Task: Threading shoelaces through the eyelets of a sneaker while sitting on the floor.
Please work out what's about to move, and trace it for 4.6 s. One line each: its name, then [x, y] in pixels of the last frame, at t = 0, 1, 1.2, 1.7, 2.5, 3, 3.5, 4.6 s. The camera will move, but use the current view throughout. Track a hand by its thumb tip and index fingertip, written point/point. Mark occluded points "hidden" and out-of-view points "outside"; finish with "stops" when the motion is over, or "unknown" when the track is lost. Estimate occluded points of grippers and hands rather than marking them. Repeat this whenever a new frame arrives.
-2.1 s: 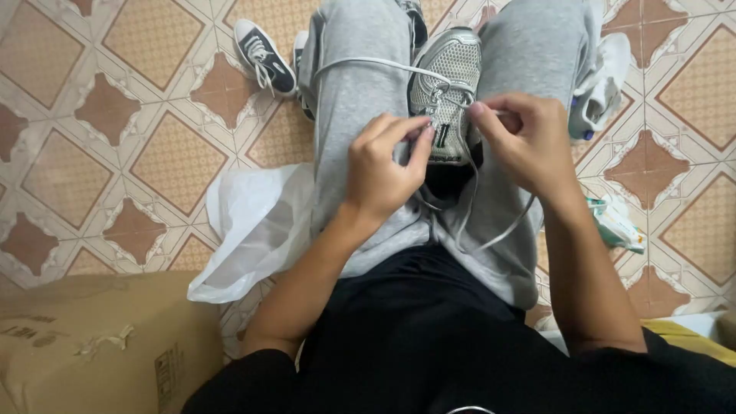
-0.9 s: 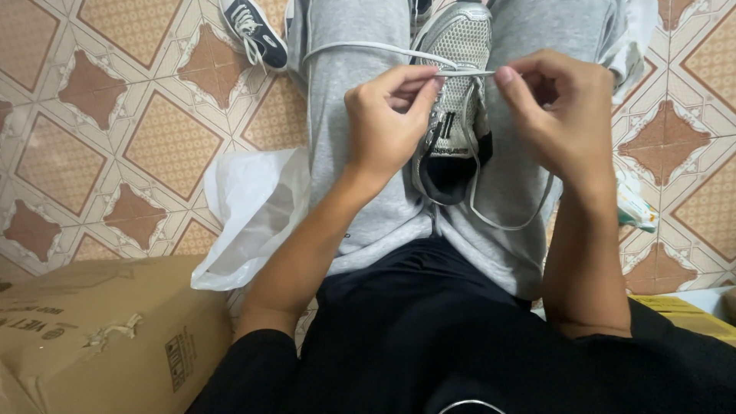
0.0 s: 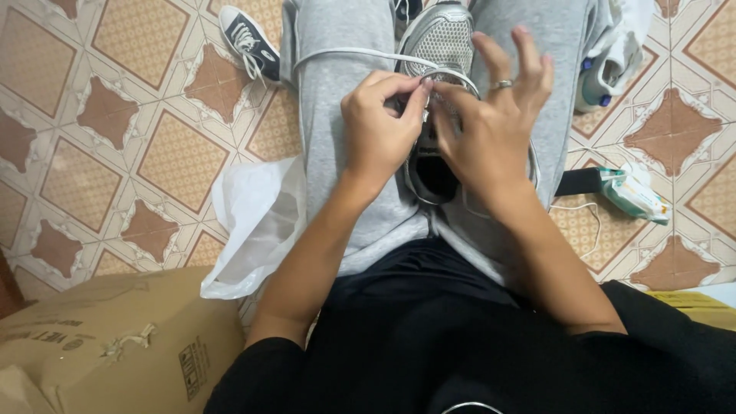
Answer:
white shoelace: [440, 72] [442, 72] [441, 75] [450, 100] [445, 101] [448, 92] [460, 64] [445, 77]
left hand: [427, 84]/[424, 84] [427, 82]/[427, 78] [428, 81]/[426, 73] [429, 85]/[421, 75] [424, 89]/[415, 84] [426, 108]/[422, 96] [431, 66]/[416, 60] [418, 51]/[408, 49]
right hand: [433, 96]/[434, 92] [432, 102]/[435, 101] [440, 111]/[440, 114] [474, 162]/[473, 170] [464, 178]/[474, 178] [467, 165]/[475, 164] [475, 154]/[485, 154] [476, 176]/[484, 179]

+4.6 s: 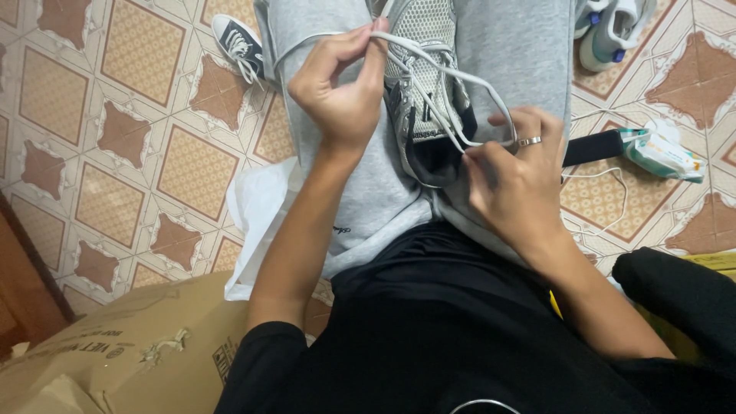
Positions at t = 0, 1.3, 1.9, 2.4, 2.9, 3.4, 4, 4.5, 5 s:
white shoelace: [421, 55] [410, 72] [394, 152] [393, 132] [399, 59] [399, 47] [378, 82] [379, 78] [379, 57]
left hand: [387, 32]/[375, 31] [392, 52]/[361, 75] [366, 172]/[354, 147] [337, 180]/[345, 148] outside/[351, 2] outside/[289, 17] [323, 117]/[284, 101] [307, 105]/[311, 107] [257, 7]/[263, 37]
right hand: [468, 154]/[477, 156] [473, 166]/[484, 170] [471, 163]/[477, 164] [472, 161]/[478, 164] [472, 163]/[478, 164] [475, 162]/[482, 168] [472, 163]/[482, 167] [475, 162]/[482, 168] [481, 166]/[490, 173]

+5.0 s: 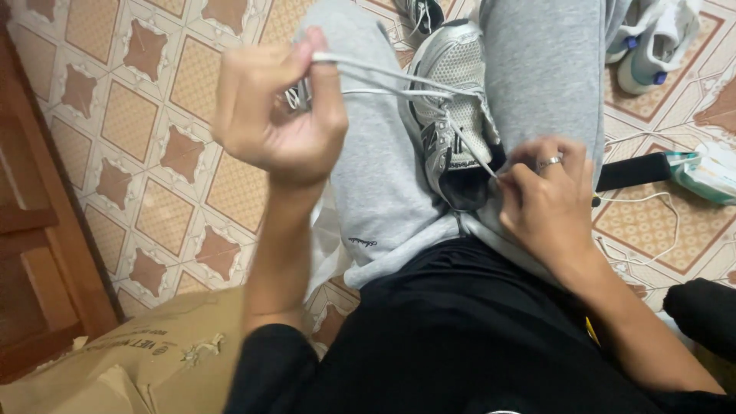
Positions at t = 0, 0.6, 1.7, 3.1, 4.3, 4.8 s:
white shoelace: [408, 79] [389, 98] [433, 125] [433, 121] [435, 123] [442, 128]
left hand: [311, 40]/[315, 62] [278, 72]/[280, 91] [376, 131]/[370, 143] [414, 113]/[407, 117] [426, 120]/[422, 115] [428, 119]/[425, 114]
right hand: [506, 180]/[515, 186] [484, 194]/[494, 197] [691, 255]/[706, 261] [458, 146]/[465, 141] [462, 142]/[466, 147] [493, 152]/[500, 162]

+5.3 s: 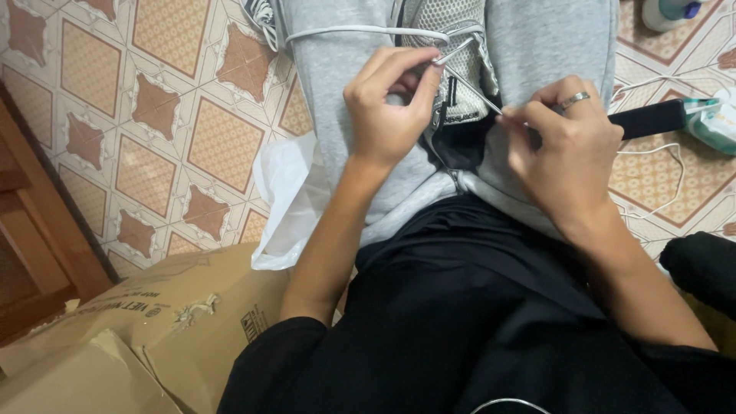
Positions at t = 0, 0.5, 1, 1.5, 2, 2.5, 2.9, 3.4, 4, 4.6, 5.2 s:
white shoelace: [451, 70] [452, 74] [452, 75] [460, 78] [468, 80] [479, 79] [476, 87] [464, 71] [516, 80] [541, 75] [532, 74]
left hand: [436, 66]/[439, 55] [441, 76]/[435, 65] [431, 51]/[419, 64] [439, 60]/[469, 48] [454, 67]/[472, 44] [460, 70]/[462, 38] [430, 42]/[424, 14] [449, 66]/[436, 62] [526, 358]/[552, 334] [455, 55]/[455, 2] [451, 39]/[444, 25]
right hand: [508, 111]/[514, 118] [497, 112]/[502, 113] [493, 113]/[499, 115] [504, 121]/[510, 119] [524, 127]/[531, 126] [550, 134]/[562, 131] [538, 155]/[545, 152] [495, 111]/[501, 98] [556, 88]/[536, 82] [694, 87]/[665, 96] [657, 102]/[639, 103]

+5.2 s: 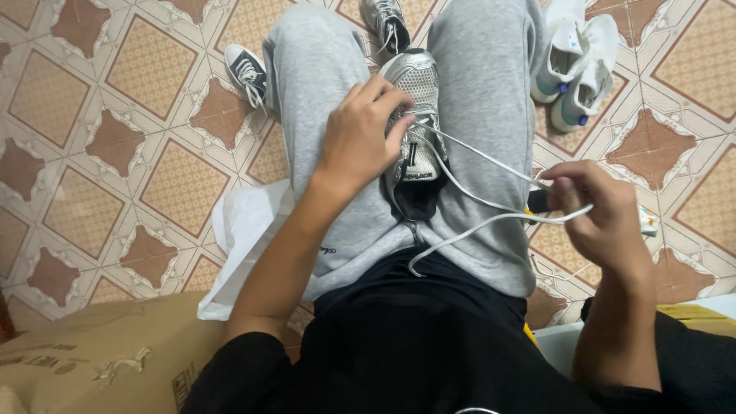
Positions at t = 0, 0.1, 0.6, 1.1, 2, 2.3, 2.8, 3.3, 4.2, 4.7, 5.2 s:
white shoelace: [474, 151] [472, 151] [474, 147] [469, 153] [466, 151] [463, 149] [481, 157] [495, 155] [451, 143] [479, 133] [496, 125]
left hand: [414, 118]/[410, 108] [415, 118]/[409, 109] [385, 120]/[387, 125] [403, 111]/[402, 114] [407, 112]/[406, 110] [400, 110]/[408, 109] [431, 150]/[437, 129] [441, 142]/[435, 142] [447, 132]/[432, 154] [428, 121]/[420, 147] [402, 105]/[395, 134]
right hand: [559, 180]/[548, 179] [545, 188]/[534, 185] [521, 199]/[511, 185] [529, 192]/[519, 190] [550, 205]/[549, 213] [550, 208]/[551, 216] [577, 197]/[571, 221] [631, 187]/[629, 211] [461, 137]/[459, 135] [555, 133]/[543, 129] [630, 134]/[624, 135]

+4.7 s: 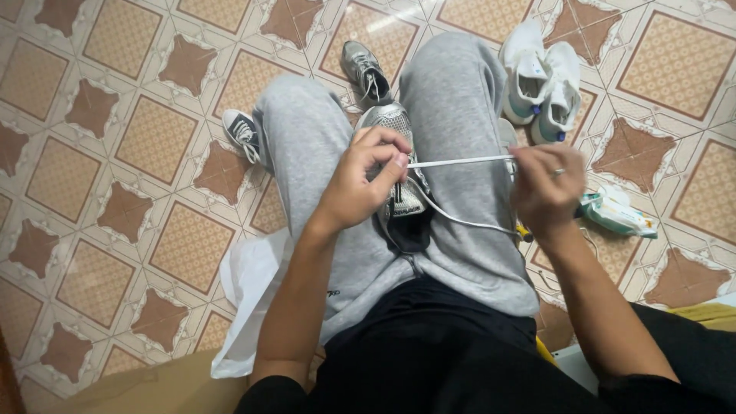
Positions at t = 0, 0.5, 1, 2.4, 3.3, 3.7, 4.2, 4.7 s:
white shoelace: [454, 162] [469, 152] [465, 155] [386, 210] [323, 193] [321, 179] [338, 166] [369, 140]
left hand: [404, 158]/[401, 182] [379, 148]/[377, 173] [352, 138]/[354, 161] [308, 336]/[312, 309] [235, 241]/[228, 240] [232, 213]/[230, 219] [408, 208]/[407, 201] [408, 173]/[405, 166]
right hand: [525, 153]/[515, 150] [595, 144]/[590, 145] [615, 165]/[613, 159] [441, 147]/[433, 143] [411, 157]/[414, 156] [409, 161]/[411, 159] [408, 162]/[412, 166] [413, 161]/[415, 167]

